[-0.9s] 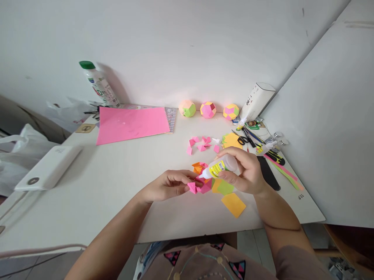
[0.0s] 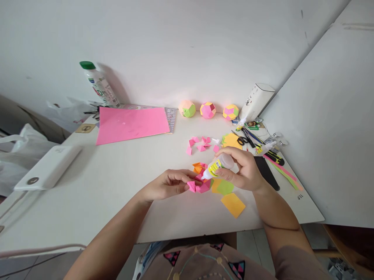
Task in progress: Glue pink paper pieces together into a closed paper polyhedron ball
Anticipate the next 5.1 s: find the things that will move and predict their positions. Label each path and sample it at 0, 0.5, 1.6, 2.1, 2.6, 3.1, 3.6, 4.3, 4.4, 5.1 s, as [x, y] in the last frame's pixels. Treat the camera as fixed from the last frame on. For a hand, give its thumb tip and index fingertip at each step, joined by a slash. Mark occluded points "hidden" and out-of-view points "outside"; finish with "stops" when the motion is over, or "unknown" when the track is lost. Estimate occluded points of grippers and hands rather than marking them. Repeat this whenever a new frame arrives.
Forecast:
small glue bottle with yellow label: [218, 166] [219, 162] [217, 161] [218, 163] [224, 155] [220, 146] [217, 151] stops
large pink, green and orange paper polyhedron: [201, 178] [200, 178] [200, 178] [201, 177] [200, 177] [198, 173] [198, 173] [196, 166] [196, 166] [196, 172]
folded pink paper piece: [192, 186] [191, 185] [192, 185] [191, 184] [190, 183] [188, 178] [189, 179] [189, 172] [189, 172] [208, 166]
left hand: [190, 186]/[198, 187] [190, 185]/[198, 187] [190, 185]/[198, 188] [190, 185]/[198, 187] [188, 183]/[195, 186] [187, 179]/[193, 182] [188, 180]/[193, 183] [188, 173]/[195, 172] [189, 173]/[195, 171] [190, 171]/[192, 173]
right hand: [215, 170]/[218, 160] [215, 164]/[219, 157] [213, 166]/[217, 159] [213, 168]/[219, 162] [228, 145]/[227, 146] [219, 149]/[226, 147] [214, 155]/[217, 156] [191, 178]/[195, 176] [191, 176]/[194, 177] [209, 164]/[207, 165]

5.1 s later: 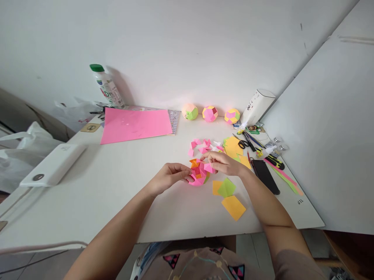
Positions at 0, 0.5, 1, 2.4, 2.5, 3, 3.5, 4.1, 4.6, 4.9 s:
large pink, green and orange paper polyhedron: [198, 173] [198, 174] [191, 159] [187, 163] [187, 164] [187, 165] stops
folded pink paper piece: [209, 168] [209, 173] [204, 162] [201, 161] [202, 161] [204, 163] [203, 162] [200, 162] stops
left hand: [192, 172]/[194, 174] [191, 172]/[193, 176] [181, 155]/[191, 153] [178, 155]/[191, 153] [178, 155]/[191, 154] [180, 156]/[192, 153] [182, 157]/[193, 154] [183, 158]/[193, 155] stops
right hand: [211, 166]/[209, 167] [211, 172]/[216, 171] [208, 158]/[212, 160] [204, 159]/[205, 162] [204, 159]/[205, 163] [209, 164]/[210, 162] [207, 163]/[208, 163] [204, 161]/[204, 165] [201, 163]/[201, 167] [201, 163]/[202, 167]

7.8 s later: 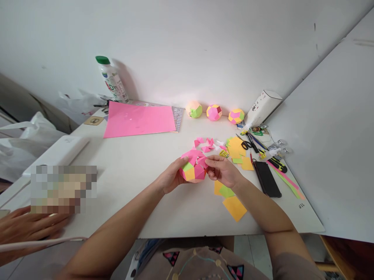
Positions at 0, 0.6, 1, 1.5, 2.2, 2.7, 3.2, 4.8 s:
large pink, green and orange paper polyhedron: [193, 166] [194, 167] [194, 167] [194, 167] [192, 165] [191, 166] [191, 166] [197, 177]
right hand: [205, 160]/[205, 163] [205, 160]/[205, 164] [205, 160]/[204, 164] [205, 160]/[204, 164] [204, 161]/[203, 165] [204, 161]/[204, 167] [203, 162]/[203, 169] [204, 168]/[203, 172]

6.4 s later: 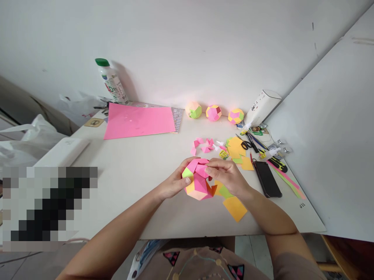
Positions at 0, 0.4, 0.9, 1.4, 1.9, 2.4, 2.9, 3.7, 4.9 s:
left hand: [191, 178]/[201, 160] [196, 180]/[199, 158] [196, 179]/[199, 158] [196, 180]/[200, 159] [197, 180]/[200, 158] [198, 181]/[199, 158] [198, 183]/[200, 159] [199, 186]/[201, 158] [194, 185]/[196, 155]
right hand: [205, 170]/[203, 172] [205, 170]/[200, 170] [204, 169]/[200, 169] [204, 169]/[200, 170] [204, 170]/[198, 170] [205, 170]/[200, 168] [207, 169]/[209, 168] [204, 170]/[211, 172] [209, 173]/[211, 175]

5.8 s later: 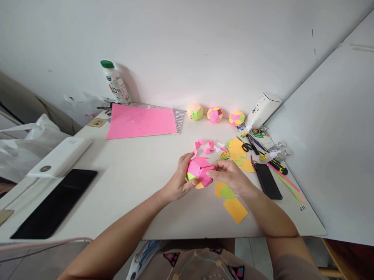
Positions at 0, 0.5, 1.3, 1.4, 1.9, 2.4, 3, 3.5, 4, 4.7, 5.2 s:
large pink, green and orange paper polyhedron: [199, 172] [206, 190] [203, 189] [203, 189] [203, 190] [202, 190] [202, 190] [202, 190] [203, 187] [204, 178] [203, 176]
folded pink paper piece: [205, 173] [210, 182] [209, 182] [208, 182] [208, 182] [207, 184] [207, 184] [207, 184] [205, 183] [205, 175] [204, 175]
left hand: [198, 181]/[196, 152] [202, 175]/[206, 173] [202, 176]/[200, 181] [202, 175]/[200, 180] [202, 175]/[199, 181] [203, 175]/[199, 182] [203, 176]/[200, 184] [204, 175]/[199, 183] [198, 171]/[201, 174] [208, 191]/[203, 161] [208, 190]/[204, 162]
right hand: [207, 172]/[209, 175] [209, 183]/[212, 181] [208, 183]/[205, 178] [208, 182]/[206, 177] [207, 183]/[207, 179] [207, 181]/[206, 178] [206, 181]/[206, 178] [204, 180]/[204, 177] [202, 176]/[203, 174] [204, 172]/[202, 166] [203, 170]/[204, 167]

